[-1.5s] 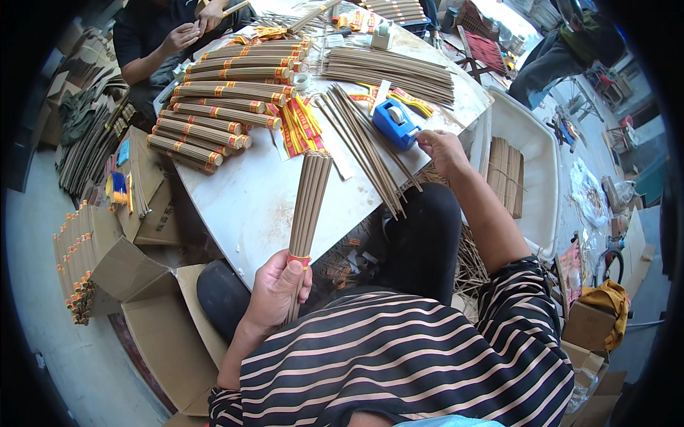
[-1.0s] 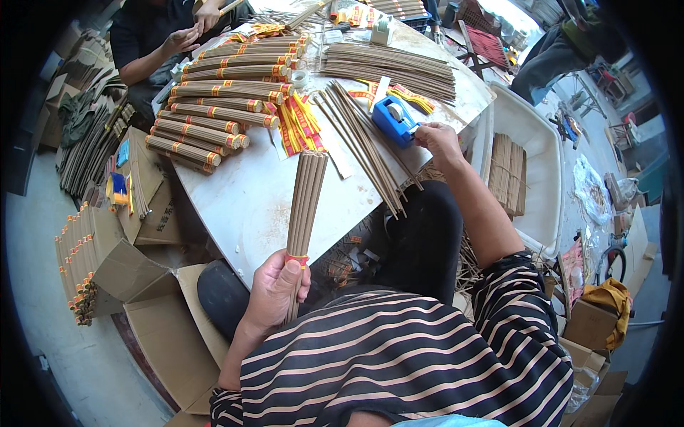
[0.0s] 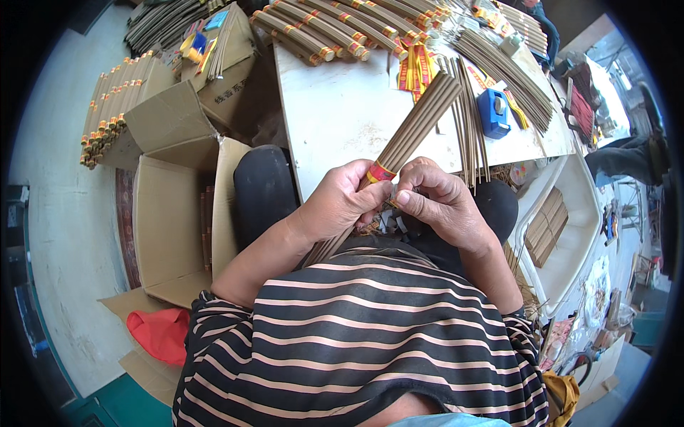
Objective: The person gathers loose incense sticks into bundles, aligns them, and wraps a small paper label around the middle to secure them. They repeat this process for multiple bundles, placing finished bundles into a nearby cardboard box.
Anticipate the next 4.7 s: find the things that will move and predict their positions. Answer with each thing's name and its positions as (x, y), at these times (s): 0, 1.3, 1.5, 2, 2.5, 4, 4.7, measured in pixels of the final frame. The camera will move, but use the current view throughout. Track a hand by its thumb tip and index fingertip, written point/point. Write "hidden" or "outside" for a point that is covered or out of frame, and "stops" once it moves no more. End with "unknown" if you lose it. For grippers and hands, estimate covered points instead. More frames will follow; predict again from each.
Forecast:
incense bundle with red-yellow label: (381, 173) (376, 177) (375, 176) (375, 177) (378, 175) (375, 177) (337, 91)
left hand: (392, 184)/(392, 182) (385, 194)/(387, 183) (385, 194)/(387, 184) (385, 195)/(385, 189) (369, 172)/(392, 180) (354, 184)/(391, 152) (359, 99)/(355, 86)
right hand: (400, 200)/(401, 198) (386, 185)/(392, 190) (384, 184)/(391, 190) (383, 186)/(397, 190) (378, 190)/(391, 188) (369, 174)/(360, 176) (386, 147)/(391, 121)

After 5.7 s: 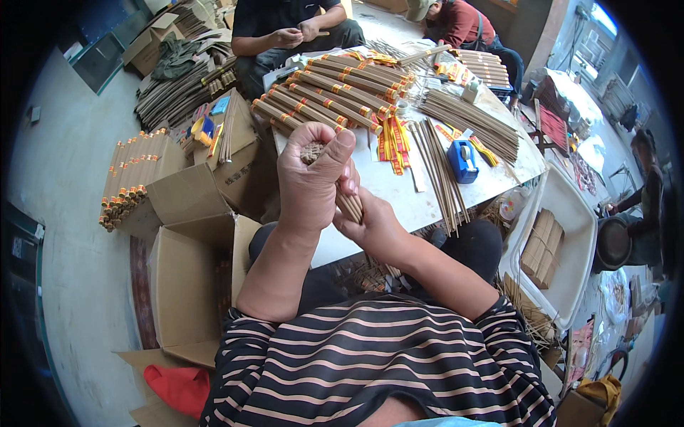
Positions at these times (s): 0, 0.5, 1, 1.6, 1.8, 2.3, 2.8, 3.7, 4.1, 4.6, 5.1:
incense bundle with red-yellow label: (346, 197) (345, 177) (337, 181) (331, 197) (335, 195) (325, 201) (318, 192) (312, 193) (310, 194) (314, 185) (311, 181)
left hand: (345, 135)/(334, 148) (371, 125)/(344, 94) (361, 122)/(343, 98) (314, 112)/(312, 106) (310, 114)/(302, 111) (266, 107)/(261, 121) (263, 113)/(266, 122) (294, 136)/(304, 148) (294, 139)/(304, 149) (311, 161)/(328, 165) (335, 169)/(326, 180)
right hand: (331, 218)/(340, 205) (327, 193)/(330, 173) (315, 192)/(320, 173) (307, 205)/(321, 203) (315, 200)/(334, 195) (368, 194)/(356, 204) (352, 254)/(362, 244) (340, 258)/(354, 253) (344, 257)/(356, 253) (351, 245)/(365, 240) (339, 259)/(355, 249)

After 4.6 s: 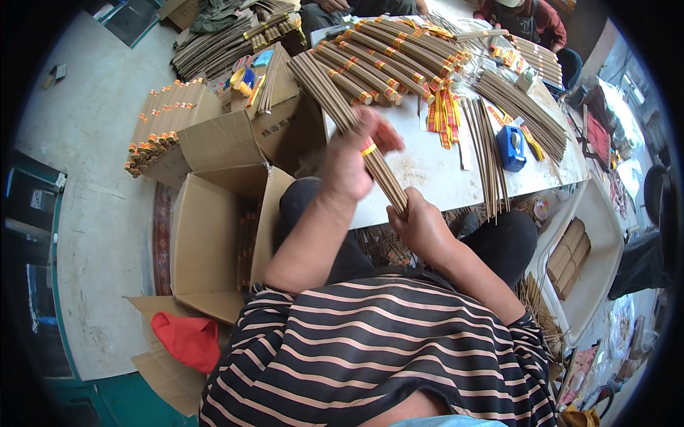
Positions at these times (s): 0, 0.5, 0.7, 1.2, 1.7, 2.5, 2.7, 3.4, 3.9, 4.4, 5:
incense bundle with red-yellow label: (361, 142) (359, 137) (323, 121) (364, 162) (369, 176) (399, 199) (401, 202) (403, 205) (405, 207) (369, 198) (376, 210)
single incense stick: hidden hidden hidden hidden (492, 164) (529, 168) (526, 154) (529, 168) (525, 148) (503, 161) (463, 202)
left hand: (364, 115)/(380, 122) (388, 127)/(376, 138) (342, 97)/(331, 112) (358, 130)/(378, 153) (362, 153)/(384, 169) (395, 179)/(408, 197) (399, 183)/(407, 200) (403, 186)/(415, 203) (407, 190)/(413, 208) (367, 178)/(386, 193) (379, 200)/(382, 208)
right hand: (390, 212)/(405, 209) (376, 224)/(393, 216) (441, 182)/(445, 181) (492, 166)/(496, 173) (494, 150)/(494, 157) (487, 177)/(488, 164) (485, 168)/(485, 162) (488, 182)/(486, 169) (489, 166)/(486, 156) (534, 198)/(528, 185) (531, 207)/(527, 193)

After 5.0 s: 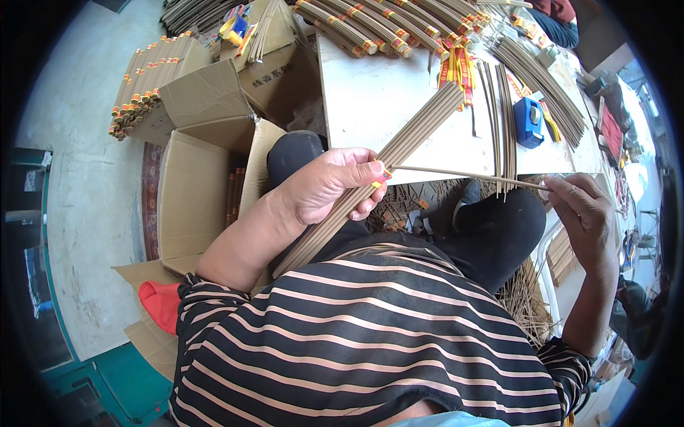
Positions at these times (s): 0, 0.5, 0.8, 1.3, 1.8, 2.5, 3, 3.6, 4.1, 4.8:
incense bundle with red-yellow label: (376, 175) (380, 179) (392, 186) (391, 184) (393, 187) (393, 187) (393, 186) (391, 181) (385, 180) (382, 152)
single incense stick: (478, 176) (483, 179) (517, 197) (527, 191) (520, 203) (509, 219) (509, 220) (501, 219) (510, 226) hidden
left hand: (381, 164)/(383, 173) (383, 169)/(391, 182) (398, 179)/(402, 188) (394, 181)/(398, 190) (397, 184)/(399, 192) (396, 188)/(397, 189) (396, 188)/(399, 189) (392, 180)/(399, 184) (385, 167)/(394, 181) (384, 133)/(400, 146)
right hand: (553, 198)/(551, 181) (560, 205)/(556, 187) (528, 207)/(523, 189) (501, 197)/(502, 184) (499, 209)/(496, 198) (484, 220)/(486, 213) (477, 214)/(475, 208) (462, 204)/(459, 197) (443, 217)/(440, 197) (439, 202)/(440, 177)

